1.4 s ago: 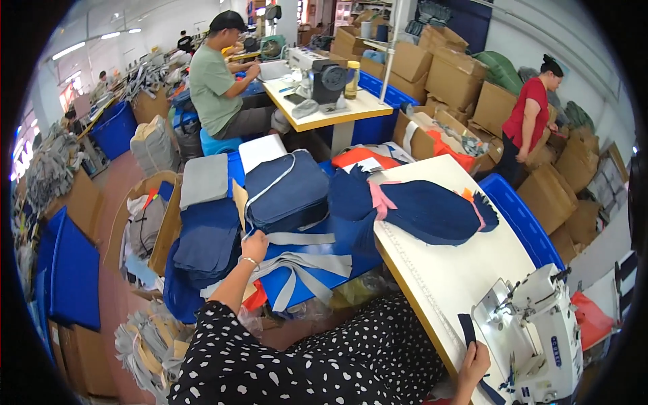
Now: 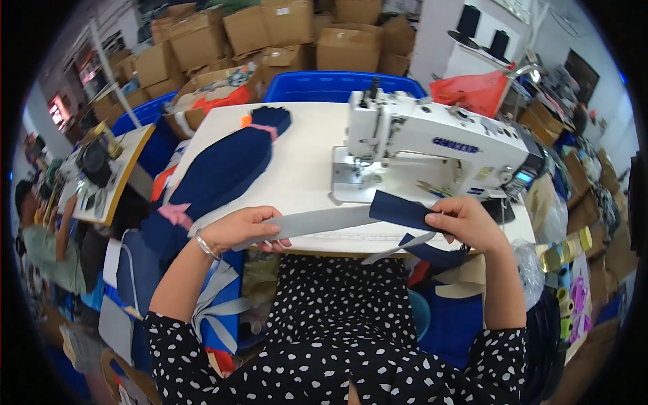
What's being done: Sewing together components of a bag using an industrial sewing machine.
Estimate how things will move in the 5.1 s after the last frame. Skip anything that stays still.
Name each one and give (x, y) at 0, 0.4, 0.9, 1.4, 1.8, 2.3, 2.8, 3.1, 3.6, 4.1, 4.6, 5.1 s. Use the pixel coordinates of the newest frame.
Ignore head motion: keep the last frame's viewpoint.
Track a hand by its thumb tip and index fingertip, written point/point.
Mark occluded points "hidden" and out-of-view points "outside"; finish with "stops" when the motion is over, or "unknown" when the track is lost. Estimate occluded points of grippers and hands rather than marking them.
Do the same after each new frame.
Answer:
gray fabric strip: (339, 218) (382, 223) (381, 210) (396, 192) (323, 211) (427, 187) (435, 185) (437, 186) (439, 187) (440, 188) (445, 192) (441, 187)
navy fabric strip with white dot: (425, 217) (444, 211) (442, 212) (435, 208) (417, 198) (422, 195) (421, 188) (427, 189) (427, 190) (429, 192) (431, 193) (425, 185)
left hand: (282, 229)/(286, 231) (320, 220)/(324, 225) (314, 219)/(318, 223) (354, 207)/(359, 212) (355, 192)/(362, 204) (356, 209)/(360, 209) (356, 207)/(359, 202) (353, 202)/(350, 200) (353, 197)/(351, 201) (353, 196)/(352, 202) (347, 193)/(350, 190) (338, 207)/(348, 198)
right hand: (426, 220)/(432, 229) (451, 211)/(459, 207) (448, 216)/(449, 206) (386, 222)/(369, 203) (369, 207)/(358, 194) (369, 205)/(367, 192) (373, 211)/(363, 192) (373, 205)/(373, 196) (370, 205)/(374, 196) (370, 204)/(373, 192) (370, 200)/(366, 194) (368, 206)/(357, 197)

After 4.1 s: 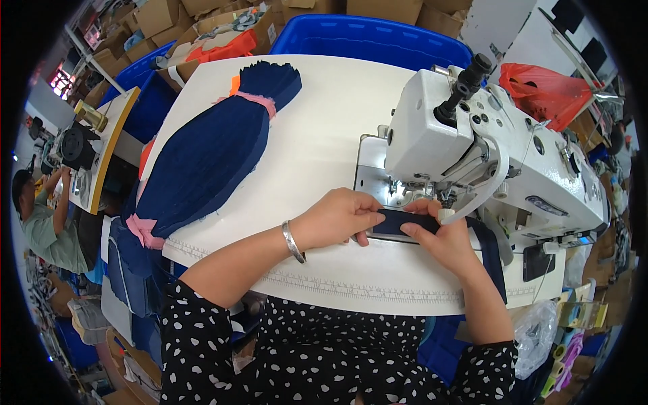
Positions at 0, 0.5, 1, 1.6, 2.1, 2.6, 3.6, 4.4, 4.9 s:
navy fabric strip with white dot: (485, 238) (487, 237) (483, 226) stops
left hand: (381, 220)/(379, 222) (374, 210)/(379, 202) (359, 229)/(374, 216) (255, 163)/(254, 150) (253, 177)/(252, 157) (258, 179)/(254, 156) (243, 160)/(240, 144) (262, 163)/(251, 156) (280, 153)/(267, 156)
right hand: (403, 231)/(410, 214) (405, 222)/(400, 214) (400, 230)/(387, 218) stops

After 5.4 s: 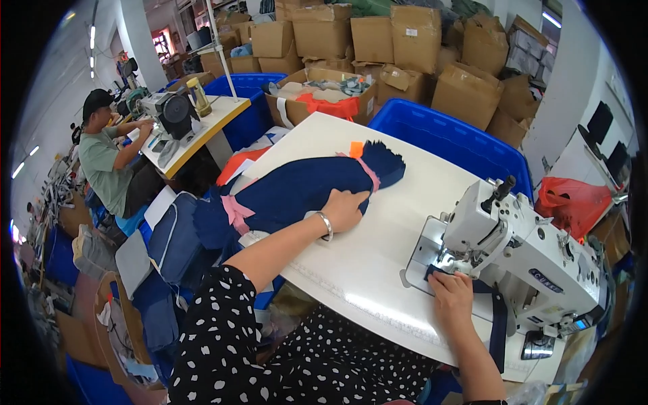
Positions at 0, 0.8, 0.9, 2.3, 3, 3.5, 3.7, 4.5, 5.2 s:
left hand: (356, 209)/(365, 193) (365, 214)/(368, 195) (365, 215)/(368, 195) (353, 143)/(347, 143) (360, 159)/(354, 157) (355, 154)/(354, 150) (355, 157)/(354, 151) (355, 150)/(354, 149) (363, 156)/(359, 153)

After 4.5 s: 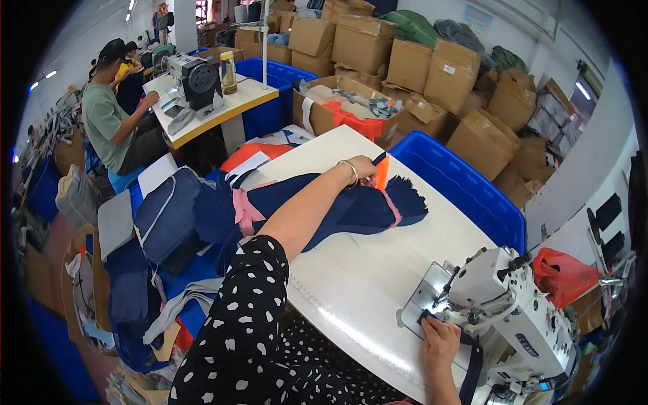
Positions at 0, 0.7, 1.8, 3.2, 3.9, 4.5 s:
long navy fabric strip: (378, 159) (383, 165) (402, 164) (321, 272) (339, 279) (366, 272)
left hand: (376, 176)/(374, 174) (382, 184)/(379, 179) (400, 172)/(400, 173) (404, 319)/(415, 312) (408, 311)/(417, 311) (404, 317)/(417, 319)

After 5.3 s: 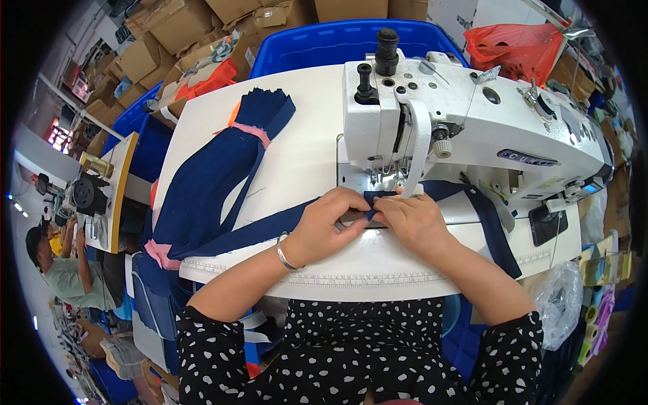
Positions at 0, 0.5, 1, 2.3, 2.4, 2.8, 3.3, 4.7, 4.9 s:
long navy fabric strip: (273, 223) (270, 229) (262, 221) (269, 221) (273, 219) (284, 223) (287, 225) (284, 211) (284, 210)
left hand: (364, 221)/(365, 208) (361, 216)/(362, 207) (353, 204)/(360, 198) (359, 217)/(368, 206) (360, 219)/(370, 209) (345, 224)/(364, 209) (354, 224)/(372, 205) (355, 210)/(373, 193) (355, 209)/(374, 193)
right hand: (375, 220)/(378, 204) (375, 218)/(382, 206) (385, 217)/(380, 204) (391, 218)/(380, 208) (392, 220)/(381, 209) (384, 228)/(378, 211) (395, 221)/(383, 207) (402, 204)/(386, 194) (402, 204)/(386, 193)

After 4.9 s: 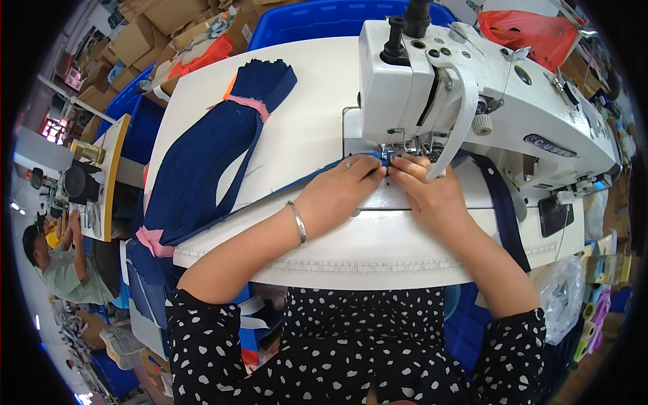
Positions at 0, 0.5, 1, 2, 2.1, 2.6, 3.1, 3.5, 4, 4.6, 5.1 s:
gray fabric strip: (515, 195) (517, 198) (474, 182) hidden hidden hidden (446, 259) (445, 257) (464, 242) (492, 211) (454, 244)
navy fabric strip with white dot: (495, 183) (494, 183) (484, 170) (479, 181) (479, 181) (479, 181) (479, 181) (479, 181) (480, 198) (475, 200) (487, 187)
long navy fabric strip: (283, 189) (290, 176) (275, 184) (264, 222) (282, 221) (325, 281) (296, 226) stops
left hand: (362, 189)/(382, 172) (357, 179)/(379, 157) (362, 178)/(378, 153) (229, 234)/(221, 231) (233, 234)/(224, 231) (247, 237)/(254, 223) (344, 286)/(352, 253) (432, 278)/(440, 264) (414, 266)/(419, 259) (373, 247)/(382, 222) (369, 268)/(385, 260)
right hand: (412, 185)/(395, 173) (408, 181)/(402, 165) (413, 176)/(398, 152) (294, 223)/(289, 225) (315, 221)/(310, 221) (379, 230)/(370, 207) (506, 228)/(500, 214) (499, 234)/(496, 216) (471, 242)/(466, 232) (429, 263)/(436, 253) (496, 216)/(495, 210)

